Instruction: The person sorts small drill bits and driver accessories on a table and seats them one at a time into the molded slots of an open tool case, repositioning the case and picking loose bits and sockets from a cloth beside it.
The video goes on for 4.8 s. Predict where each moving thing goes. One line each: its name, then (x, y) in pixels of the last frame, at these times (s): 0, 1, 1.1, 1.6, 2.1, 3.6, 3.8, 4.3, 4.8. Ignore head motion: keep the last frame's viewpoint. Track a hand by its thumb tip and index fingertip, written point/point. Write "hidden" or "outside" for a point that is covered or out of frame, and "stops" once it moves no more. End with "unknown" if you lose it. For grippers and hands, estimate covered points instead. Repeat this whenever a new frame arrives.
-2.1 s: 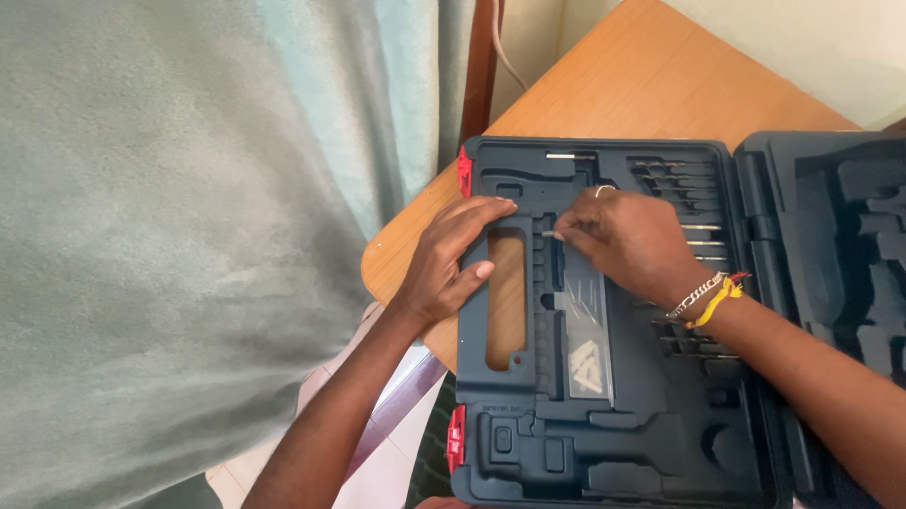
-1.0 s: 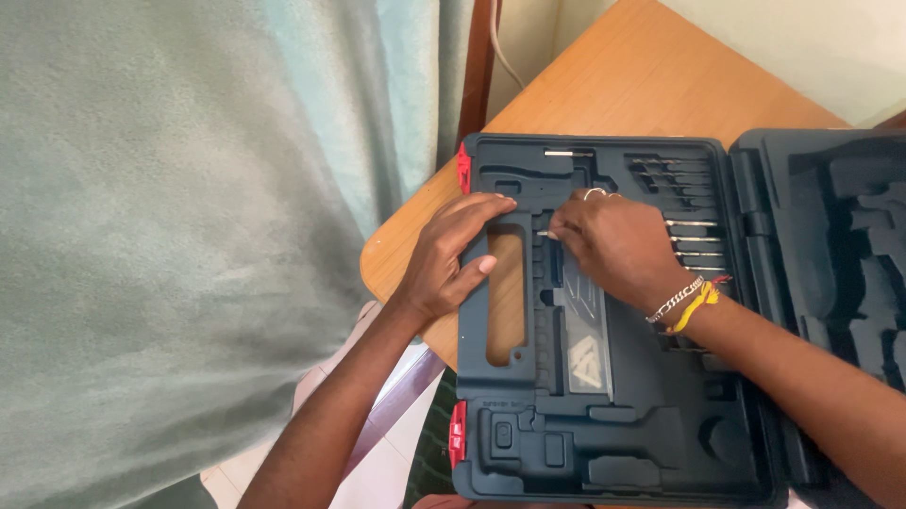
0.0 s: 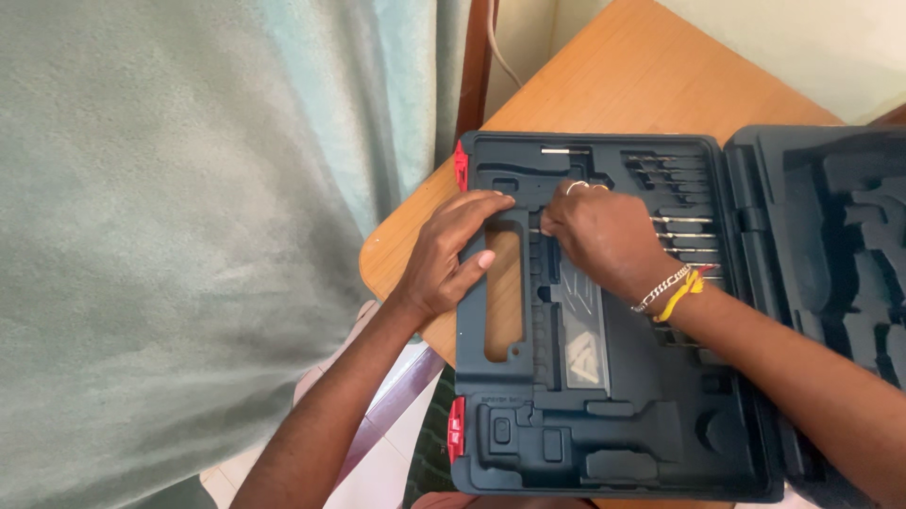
dark blue plastic tool case: (733, 311) (733, 311) (733, 311) (733, 311) (762, 300) (780, 313) (781, 316) (788, 311) (785, 309)
short silver screwdriver bit: (539, 230) (530, 205) stops
right hand: (552, 228)/(555, 228) outside outside outside outside outside outside outside outside

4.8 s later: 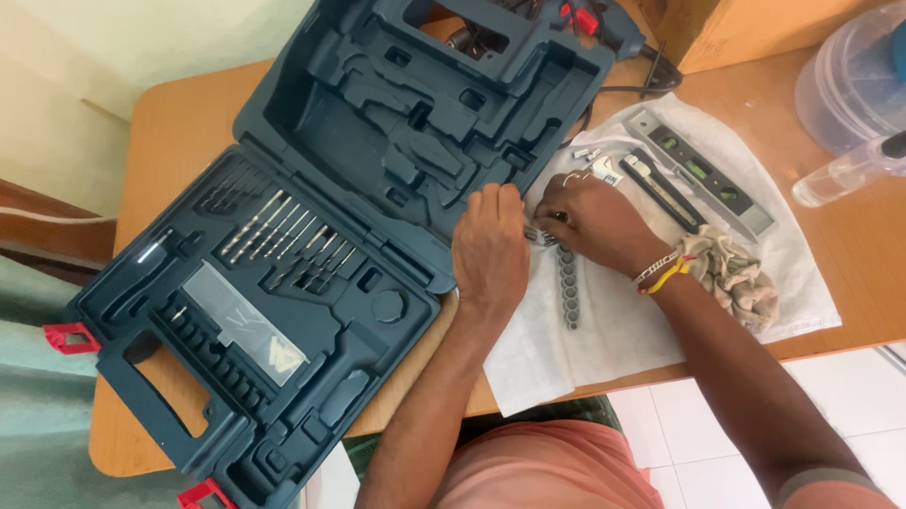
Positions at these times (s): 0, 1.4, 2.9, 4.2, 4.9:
short silver screwdriver bit: hidden (519, 241) (371, 385) (213, 368) (224, 394)
left hand: (520, 205)/(516, 211) (513, 269)/(496, 240) (368, 394)/(365, 393) (214, 433)/(167, 413) (212, 429)/(172, 411)
right hand: (543, 225)/(542, 221) (538, 240)/(530, 231) (391, 378)/(373, 371) (226, 363)/(221, 356) (237, 389)/(234, 384)

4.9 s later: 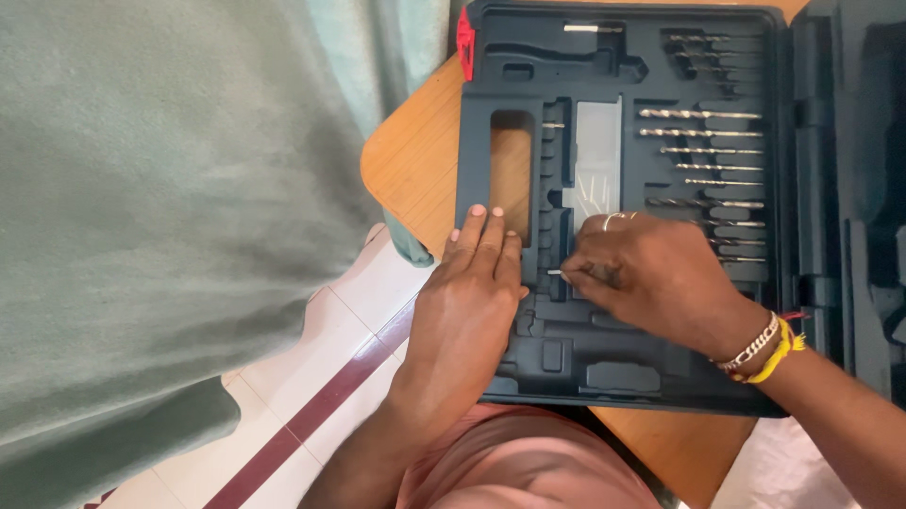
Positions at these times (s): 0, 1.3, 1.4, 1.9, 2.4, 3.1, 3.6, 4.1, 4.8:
left hand: (522, 290)/(509, 236) (524, 291)/(506, 246) (524, 291)/(505, 248) (522, 293)/(504, 255) (527, 290)/(504, 262) (478, 295)/(503, 253) (482, 297)/(501, 258) (504, 287)/(504, 259) (514, 295)/(513, 257)
right hand: (575, 284)/(576, 276) (569, 282)/(573, 277) (570, 277)/(570, 275) (572, 281)/(560, 275) (554, 275)/(560, 276) (562, 281)/(563, 279) (568, 278)/(556, 276) (557, 284)/(558, 277) (573, 288)/(560, 279)

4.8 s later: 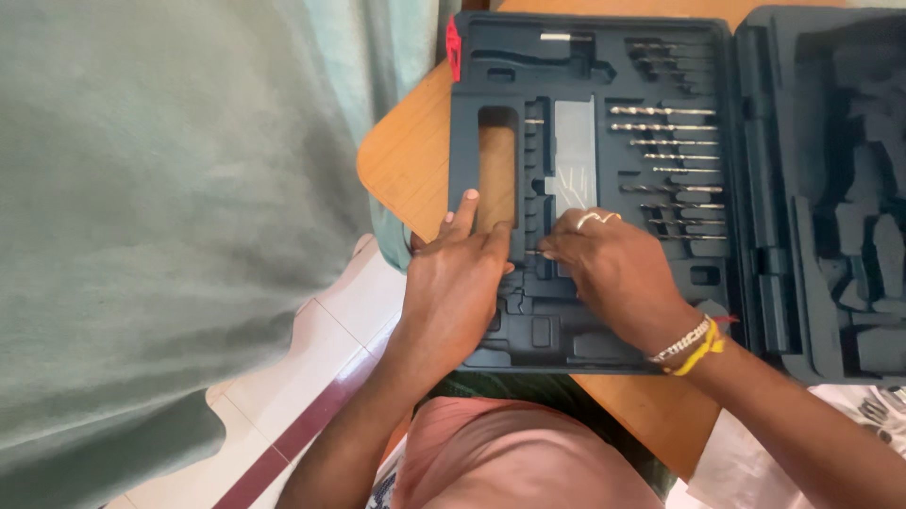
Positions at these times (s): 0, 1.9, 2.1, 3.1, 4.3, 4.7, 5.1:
left hand: (505, 265)/(503, 229) (698, 401)/(712, 375) (694, 403)/(711, 375) (902, 420)/outside (892, 404)/outside (880, 406)/outside outside

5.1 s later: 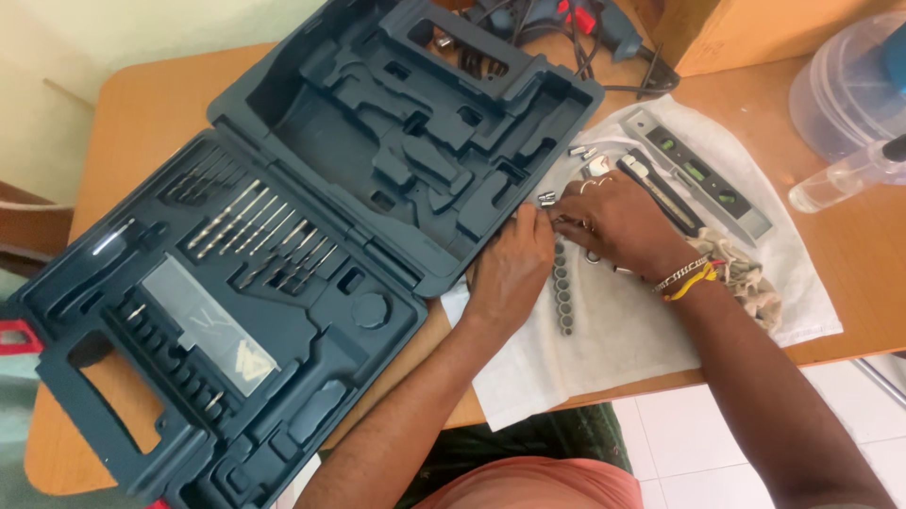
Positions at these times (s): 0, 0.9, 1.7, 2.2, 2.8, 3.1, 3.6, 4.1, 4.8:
short steel driver bit: hidden (476, 346) (481, 340) (426, 402) (172, 435) stops
left hand: (530, 240)/(535, 221) (471, 351)/(478, 337) (472, 344)/(484, 336) (419, 410)/(417, 398) outside/(67, 486) (127, 502)/(90, 477) (128, 495)/(100, 475) stops
right hand: (558, 232)/(557, 220) (511, 326)/(500, 321) (483, 352)/(485, 330) (441, 402)/(424, 387) (181, 434)/(181, 426) (171, 436)/(182, 425) (190, 429)/(178, 426) (192, 423)/(182, 422) (187, 429)/(186, 421)

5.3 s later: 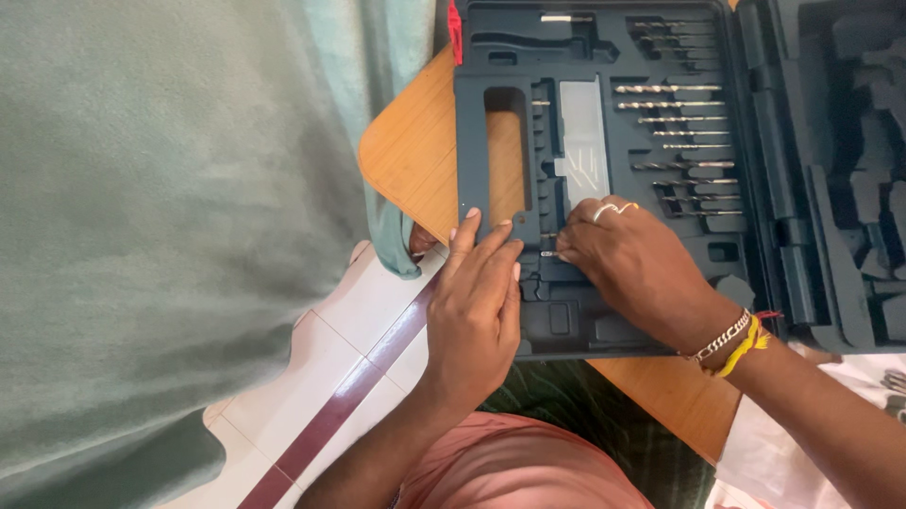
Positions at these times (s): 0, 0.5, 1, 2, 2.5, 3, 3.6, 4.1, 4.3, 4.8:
short steel driver bit: (551, 253) (553, 254) (555, 256) (552, 256) (553, 257) (608, 276) (595, 269) stops
left hand: (513, 269)/(517, 244) (507, 268)/(513, 245) (479, 275)/(500, 234) (484, 274)/(502, 237) (485, 276)/(502, 240) (494, 268)/(504, 235) (506, 273)/(503, 238) (517, 289)/(513, 254) (545, 320)/(546, 294) (781, 446)/(803, 431)
right hand: (562, 261)/(562, 248) (568, 260)/(571, 253) (576, 255)/(573, 254) (566, 260)/(568, 257) (580, 268)/(560, 255) (629, 285)/(624, 272) (618, 275)/(611, 267) (710, 304)/(703, 284) outside (866, 455)/(857, 430)

